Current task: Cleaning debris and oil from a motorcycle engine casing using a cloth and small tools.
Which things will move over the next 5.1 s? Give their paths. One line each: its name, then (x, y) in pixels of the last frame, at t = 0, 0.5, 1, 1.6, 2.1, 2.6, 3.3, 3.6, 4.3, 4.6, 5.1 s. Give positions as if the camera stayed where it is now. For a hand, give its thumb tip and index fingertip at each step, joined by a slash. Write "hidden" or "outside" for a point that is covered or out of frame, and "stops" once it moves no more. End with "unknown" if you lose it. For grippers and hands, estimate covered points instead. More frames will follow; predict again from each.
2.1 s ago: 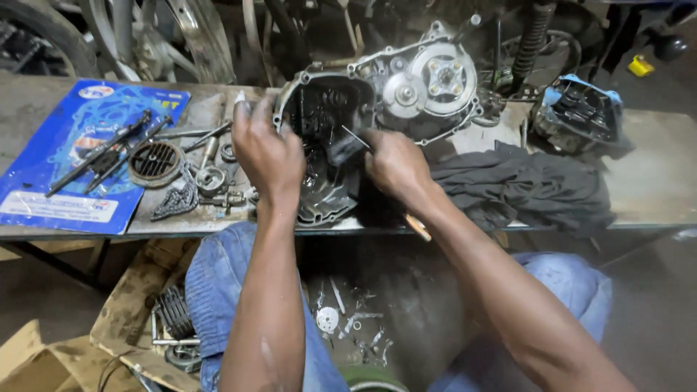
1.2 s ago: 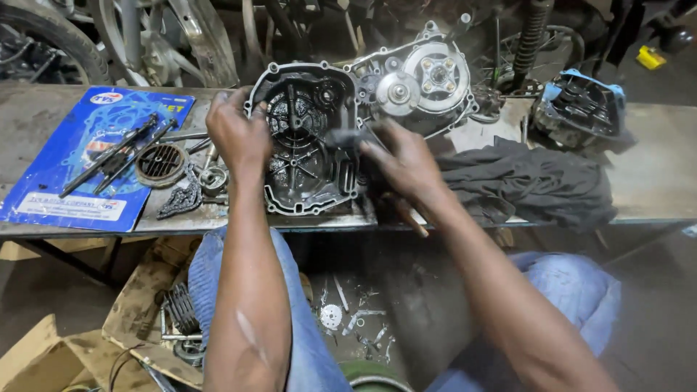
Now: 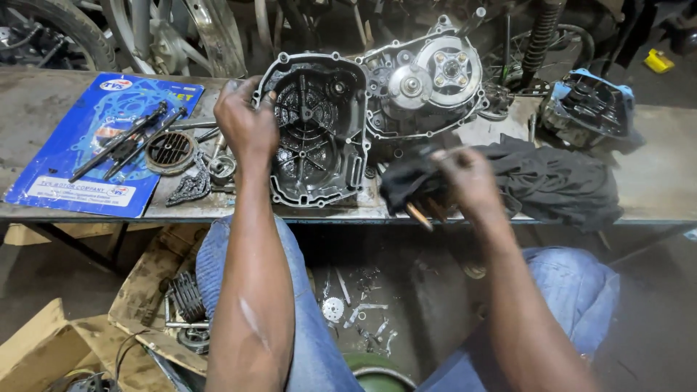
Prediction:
oily black engine cover: (314, 131) (318, 133) (322, 136) (327, 137) (324, 136) (325, 134) (324, 132) (322, 141) (331, 131) stops
thin metal rod: hidden hidden (366, 156) (370, 155) (370, 155) (372, 151) hidden hidden (379, 131) (380, 133) (391, 196)
left hand: (269, 96)/(262, 81) (280, 100)/(271, 81) (285, 105)/(272, 87) (286, 110)/(275, 89) (282, 111)/(275, 90) (282, 110)/(275, 92) (282, 103)/(270, 83) (282, 94)/(264, 85) (294, 106)/(286, 85) (290, 106)/(283, 87) (289, 113)/(283, 99)
right hand: (431, 153)/(435, 158) (426, 188)/(408, 154) (377, 169)/(367, 176) (370, 170)/(369, 179) (372, 172)/(368, 177) (386, 173)/(378, 172) unknown

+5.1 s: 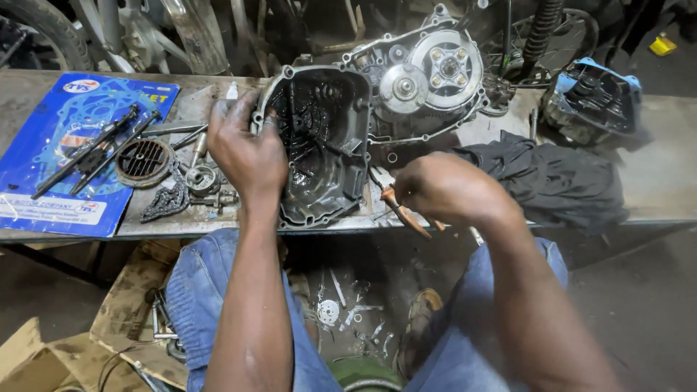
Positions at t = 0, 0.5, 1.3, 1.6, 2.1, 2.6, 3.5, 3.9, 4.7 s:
oily black engine cover: (316, 145) (296, 138) (293, 132) (293, 132) (295, 134) (294, 137) (296, 138) (298, 141) (292, 148)
thin metal rod: (387, 212) (378, 233) (375, 178) (379, 153) (360, 194) (355, 186) (353, 135) hidden hidden
left hand: (272, 122)/(264, 107) (252, 99)/(244, 87) (251, 87)/(237, 78) (250, 86)/(236, 77) (252, 92)/(242, 81) (251, 95)/(239, 84) (251, 94)/(239, 87) (253, 95)/(239, 88) (258, 110)/(243, 103)
right hand: (408, 203)/(402, 207) (401, 226)/(402, 224) (403, 181)/(400, 177) (408, 194)/(403, 169) (362, 217)/(358, 197) (366, 175)/(361, 195) (353, 140)/(373, 174) (386, 122)/(383, 159) (549, 109)/(521, 138)

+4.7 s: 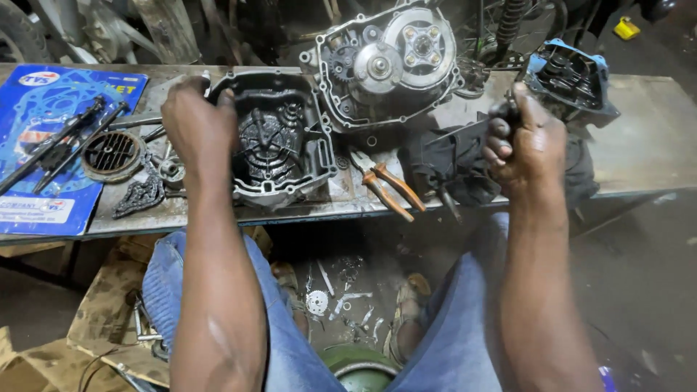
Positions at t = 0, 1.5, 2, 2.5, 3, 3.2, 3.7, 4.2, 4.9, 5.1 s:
dark grey cloth: (485, 163) (485, 163) (461, 153) (494, 149) (496, 149) (493, 151) (485, 157) (477, 159) (454, 160) (457, 163)
thin metal rod: hidden (466, 128) (458, 125) (450, 123) (453, 113) (440, 115) (425, 117) (432, 122) (334, 119) (339, 123)
left hand: (233, 96)/(217, 89) (434, 142)/(437, 127) (411, 135)/(410, 122) (400, 127)/(408, 119) (409, 125)/(405, 121) (402, 121)/(404, 121) (390, 117)/(388, 101) (390, 130)/(408, 109) (266, 109)/(261, 98) (194, 117)/(159, 111)
right hand: (520, 84)/(496, 114) (515, 102)/(487, 119) (566, 91)/(564, 111) (511, 95)/(481, 116) (532, 100)/(489, 115) (510, 104)/(473, 116) (465, 125)/(459, 136) (460, 116)/(463, 130) (352, 115)/(361, 116) (355, 118)/(365, 121)

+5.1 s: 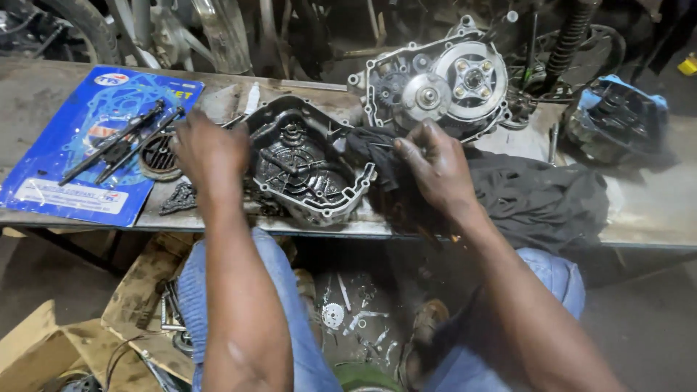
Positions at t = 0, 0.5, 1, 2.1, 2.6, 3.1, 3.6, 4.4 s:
oily black engine cover: (305, 161) (317, 151) (352, 149) stops
thin metal rod: (381, 146) (402, 176) (405, 177) (399, 185) (397, 167) (415, 186) (405, 187) (405, 185)
left hand: (243, 127)/(212, 119) (255, 122)/(255, 104) (289, 114)/(302, 74) (303, 117)/(311, 74) stops
right hand: (398, 143)/(407, 146) (414, 190)/(411, 184) (438, 192)/(410, 176) (424, 198)/(410, 184) (424, 171)/(404, 175) (454, 197)/(432, 185) (437, 203)/(420, 186) (434, 206)/(419, 187)

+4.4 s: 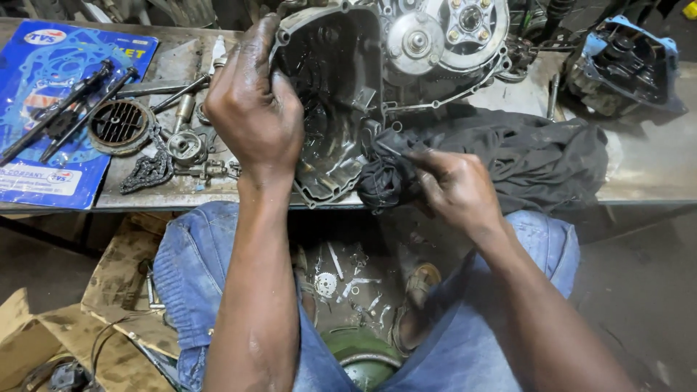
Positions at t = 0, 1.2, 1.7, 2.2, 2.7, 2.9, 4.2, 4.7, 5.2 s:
oily black engine cover: (330, 106) (330, 107) (329, 109) (329, 109) (328, 109) (328, 107) (288, 93) (290, 88) (295, 94)
thin metal rod: (392, 150) (385, 149) (383, 149) hidden hidden hidden (424, 128) (381, 145) (392, 110)
left hand: (267, 78)/(267, 17) (264, 78)/(267, 19) (265, 78)/(263, 21) (267, 79)/(265, 21) (267, 79)/(263, 22) (262, 80)/(263, 20) (195, 56)/(190, 18) (193, 49)/(190, 15) (208, 48)/(198, 20)
right hand: (424, 172)/(407, 151) (410, 167)/(389, 158) (416, 169)/(400, 150) (409, 172)/(397, 161) (410, 131)/(382, 140) (398, 132)/(390, 144) (432, 164)/(426, 154) (377, 188)/(389, 169) (368, 144)/(382, 142)

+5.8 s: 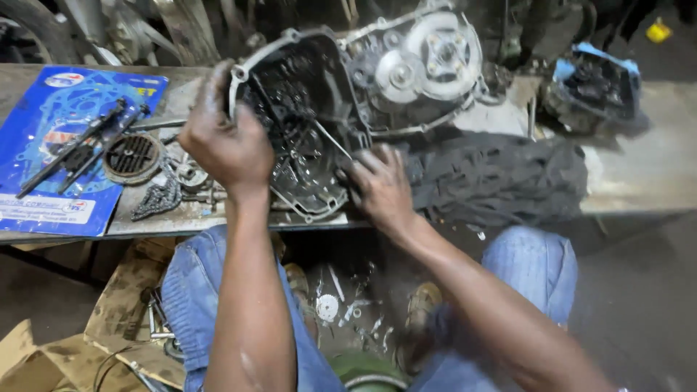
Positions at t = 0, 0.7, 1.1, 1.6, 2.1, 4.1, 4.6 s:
oily black engine cover: (300, 123) (298, 131) (292, 122) (278, 121) (280, 118) (278, 119) (289, 121)
thin metal rod: (332, 139) (360, 154) (403, 129) (405, 136) (371, 162) hidden hidden
left hand: (228, 96)/(222, 60) (214, 112)/(207, 76) (211, 116)/(202, 80) (196, 120)/(175, 87) (203, 123)/(187, 89) (208, 117)/(177, 96) (221, 117)/(203, 85)
right hand: (353, 184)/(346, 158) (385, 201)/(369, 174) (387, 177)/(390, 161) (371, 179)/(372, 172) (352, 192)/(350, 181) (440, 152)/(432, 137) unknown

